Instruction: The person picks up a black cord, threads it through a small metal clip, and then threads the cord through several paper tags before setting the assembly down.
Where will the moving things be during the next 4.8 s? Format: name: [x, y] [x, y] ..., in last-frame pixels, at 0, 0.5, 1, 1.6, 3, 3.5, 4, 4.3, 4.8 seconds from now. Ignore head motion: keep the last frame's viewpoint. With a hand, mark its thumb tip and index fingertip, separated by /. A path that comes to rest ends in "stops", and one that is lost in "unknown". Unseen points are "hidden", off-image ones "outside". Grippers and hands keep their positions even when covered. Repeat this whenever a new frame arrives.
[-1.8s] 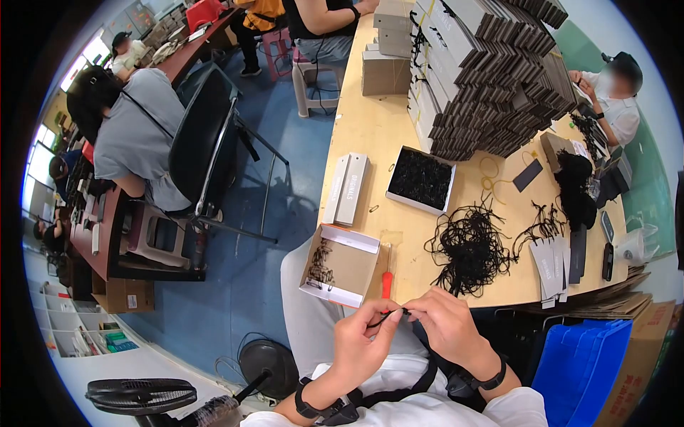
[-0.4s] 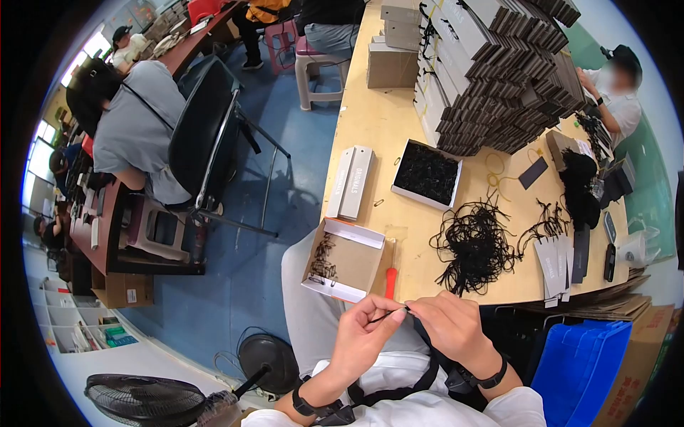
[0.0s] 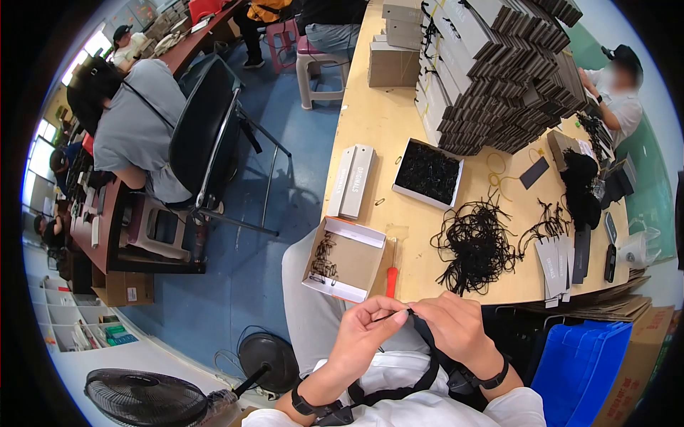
black cord: [395, 313] [398, 313] [398, 311] [407, 318] [382, 346] [379, 359] [414, 332] [399, 317] [400, 318]
left hand: [406, 313]/[407, 306] [407, 314]/[408, 308] [406, 315]/[407, 308] [411, 318]/[413, 310] [337, 338]/[341, 330] [327, 346]/[335, 332] [379, 338]/[375, 329] [373, 321]/[375, 319] [378, 322]/[384, 318]
right hand: [425, 316]/[417, 302] [424, 315]/[417, 300] [429, 312]/[420, 302] [412, 327]/[409, 306] [420, 352]/[421, 349] [419, 368]/[416, 364] [442, 333]/[442, 334] [412, 316]/[411, 317] [411, 316]/[411, 318]

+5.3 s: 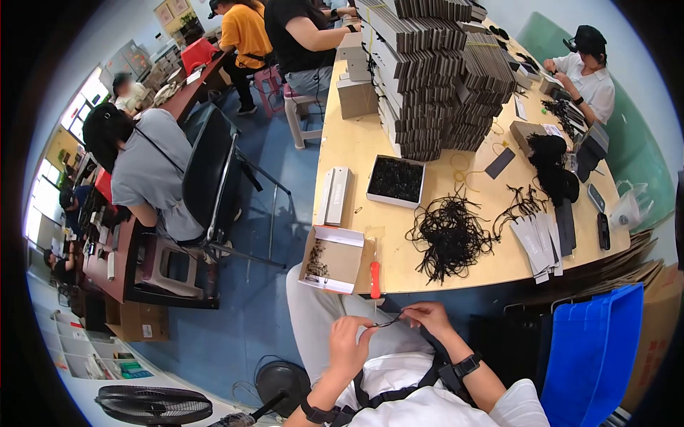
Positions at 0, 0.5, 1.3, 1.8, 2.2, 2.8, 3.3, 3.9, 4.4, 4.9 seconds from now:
black cord: [387, 323] [395, 322] [396, 301] [397, 283] [504, 217] hidden hidden hidden hidden hidden
bunch of paper tags: [375, 301] [375, 301] [402, 314] [422, 323] [531, 234] [524, 263] stops
black cord: hidden hidden hidden hidden hidden [411, 236] [379, 260] [387, 248] [375, 262] [374, 263]
left hand: [375, 329]/[372, 328] [377, 335]/[372, 333] [409, 335]/[440, 326] [381, 243]/[386, 243] [356, 223]/[358, 211] [303, 253]/[305, 244] [313, 259]/[316, 249] [352, 261]/[354, 256] [363, 269]/[358, 253] [363, 270]/[359, 252]
right hand: [408, 311]/[403, 311] [414, 318]/[412, 317] [397, 347]/[392, 319] [419, 345]/[416, 303] [525, 253]/[543, 221] [409, 246]/[414, 242] [384, 266]/[390, 263] [391, 257]/[389, 244] [380, 270]/[377, 255] [379, 269]/[377, 254]

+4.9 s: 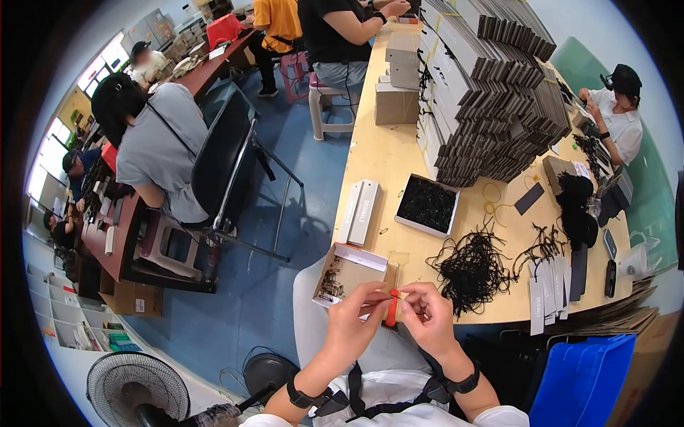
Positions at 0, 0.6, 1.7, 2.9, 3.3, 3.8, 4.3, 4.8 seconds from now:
black cord: [399, 298] [404, 303] [432, 295] [422, 329] [424, 334] [424, 343] [421, 344] [413, 320]
small metal clip: [391, 297] [400, 301] [422, 294] hidden hidden hidden hidden hidden
left hand: [386, 303]/[384, 284] [398, 306]/[393, 297] [415, 295]/[417, 296] [417, 335]/[416, 330] [419, 337]/[422, 335] [418, 347]/[422, 346] [416, 349]/[420, 345] [403, 325]/[403, 328]
right hand: [402, 304]/[403, 289] [406, 302]/[404, 297] [445, 295]/[447, 293] [418, 339]/[427, 327] [424, 335]/[429, 328] [422, 340]/[427, 334] [423, 340]/[422, 333] [424, 315]/[427, 313]

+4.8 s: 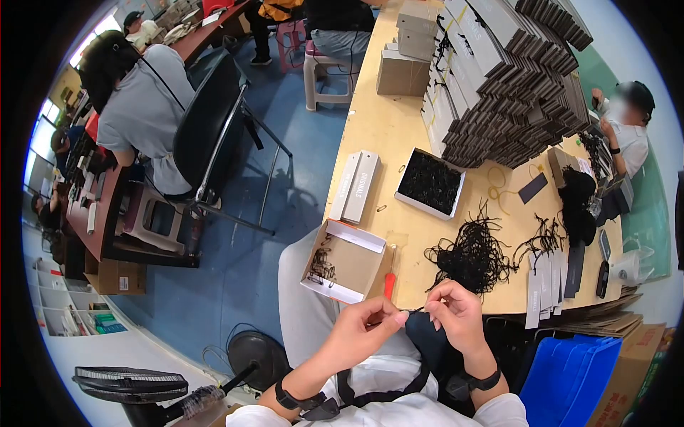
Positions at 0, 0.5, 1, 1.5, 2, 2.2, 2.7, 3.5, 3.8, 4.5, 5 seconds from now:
black cord: [414, 311] [408, 328] [407, 334] [403, 332] [401, 329] [396, 322] [397, 313] [394, 309] [395, 308] [410, 315] [403, 340]
left hand: [403, 316]/[402, 319] [417, 337]/[415, 327] [404, 337]/[405, 334] [398, 338]/[402, 331] [399, 338]/[400, 333] [399, 330]/[400, 321] [398, 313]/[396, 307] [394, 310]/[399, 310] [394, 310]/[397, 311] [403, 315]/[406, 316] [389, 335]/[387, 319]
right hand: [426, 305]/[429, 303] [423, 322]/[425, 317] [414, 332]/[419, 323] [419, 328]/[426, 319] [416, 327]/[419, 323] [415, 327]/[416, 318] [410, 312]/[418, 307] [415, 315]/[410, 301] [415, 317]/[410, 301] [404, 325]/[400, 304] [416, 344]/[418, 342]

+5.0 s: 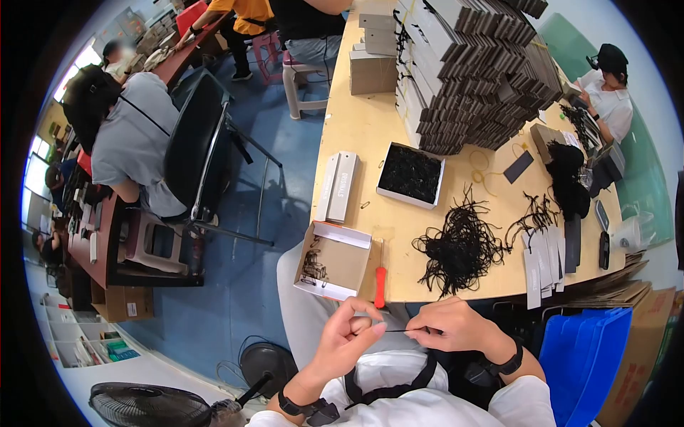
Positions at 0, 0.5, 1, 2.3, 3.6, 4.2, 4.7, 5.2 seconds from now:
black cord: [397, 331] [388, 345] [379, 342] [395, 364] [386, 329] [395, 348] [405, 362] [410, 361]
bunch of paper tags: hidden hidden [378, 311] [378, 311] hidden hidden hidden [430, 388]
left hand: [381, 327]/[377, 312] [352, 351]/[356, 333] [339, 343]/[334, 329] [349, 362]/[355, 344] [377, 341]/[371, 338] [376, 355]/[372, 354] [400, 370]/[403, 369] [420, 363]/[434, 356]
right hand: [410, 334]/[412, 332] [416, 344]/[410, 338] [420, 345]/[421, 339] [436, 367]/[435, 361] [402, 321]/[401, 319] [418, 344]/[414, 341] [412, 361]/[414, 351] [396, 376]/[394, 343]

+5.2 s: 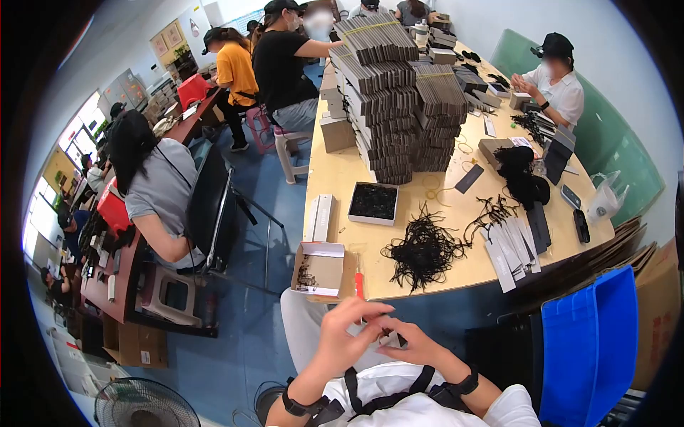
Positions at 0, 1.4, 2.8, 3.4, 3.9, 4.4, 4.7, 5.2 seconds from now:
bunch of paper tags: [392, 339] [500, 260] stops
black cord: hidden hidden [396, 267] [459, 213] [447, 220] [376, 266] stops
small metal clip: hidden hidden hidden hidden [350, 258] [374, 267] stops
left hand: [382, 321]/[389, 310] [300, 272]/[302, 263] [315, 260]/[315, 257] [313, 266]/[314, 254] [342, 263]/[341, 255] [367, 271]/[363, 258] [368, 272]/[360, 257] [370, 279]/[362, 264]
right hand: [378, 356]/[370, 324] [418, 275]/[416, 262] [395, 275]/[398, 273] [469, 202]/[469, 202] [452, 214]/[452, 210] [380, 268]/[376, 253] [380, 268]/[378, 254] [381, 271]/[383, 267]

